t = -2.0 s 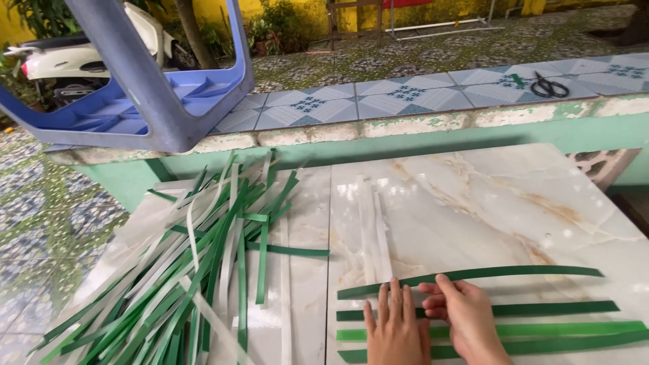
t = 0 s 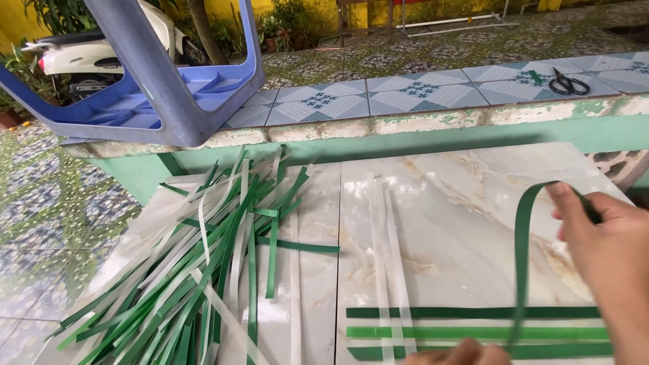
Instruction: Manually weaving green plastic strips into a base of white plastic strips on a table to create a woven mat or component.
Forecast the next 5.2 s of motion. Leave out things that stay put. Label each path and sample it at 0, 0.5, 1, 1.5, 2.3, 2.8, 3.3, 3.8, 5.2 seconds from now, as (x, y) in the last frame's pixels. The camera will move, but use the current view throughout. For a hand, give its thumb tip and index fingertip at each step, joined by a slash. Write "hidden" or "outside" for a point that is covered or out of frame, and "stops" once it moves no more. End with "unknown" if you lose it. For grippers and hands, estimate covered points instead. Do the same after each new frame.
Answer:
dark green plastic strip: (531, 193) (484, 204) (489, 244) (488, 273) (500, 272) (492, 273) (511, 274) (495, 274) (515, 274)
right hand: (553, 187)/(552, 218) (570, 220)/(582, 264) (562, 258)/(583, 297) (533, 279)/(548, 259) (470, 272)/(511, 286) (462, 271)/(500, 283) (453, 271)/(464, 277) (436, 266)/(453, 274) (443, 280)/(445, 276)

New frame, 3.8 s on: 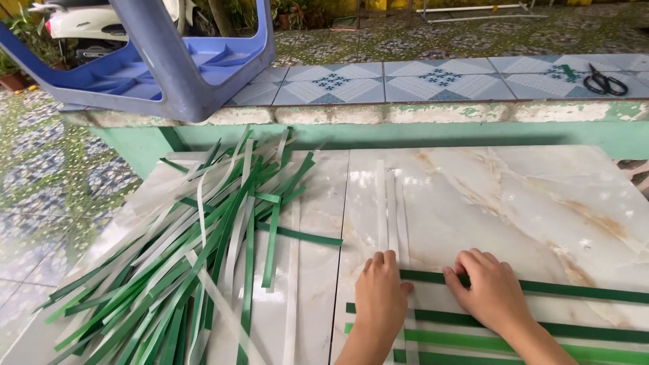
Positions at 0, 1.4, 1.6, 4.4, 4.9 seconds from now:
dark green plastic strip: (512, 286) (535, 289) (535, 287) (467, 300) (490, 309)
left hand: (408, 287)/(394, 273) (368, 269)/(380, 249) (372, 275)/(375, 258) unknown
right hand: (446, 271)/(465, 281) (453, 287)/(456, 282) (453, 287)/(452, 280) (457, 305)/(430, 291) (455, 316)/(425, 300)

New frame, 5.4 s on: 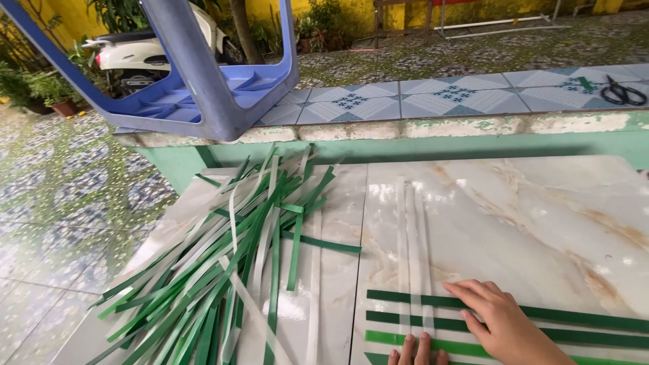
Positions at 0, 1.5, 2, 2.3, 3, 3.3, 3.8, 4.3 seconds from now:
left hand: (443, 353)/(438, 343) (424, 331)/(397, 291) (377, 303)/(368, 278) (379, 304)/(373, 277) (403, 310)/(401, 297) (407, 314)/(402, 297) (401, 315)/(403, 297) (396, 315)/(404, 296)
right hand: (462, 311)/(441, 288) (435, 350)/(444, 300) (434, 361)/(447, 304) (434, 358)/(448, 302) (436, 353)/(446, 302) (434, 352)/(432, 310) (431, 350)/(433, 305) (431, 349)/(444, 303)

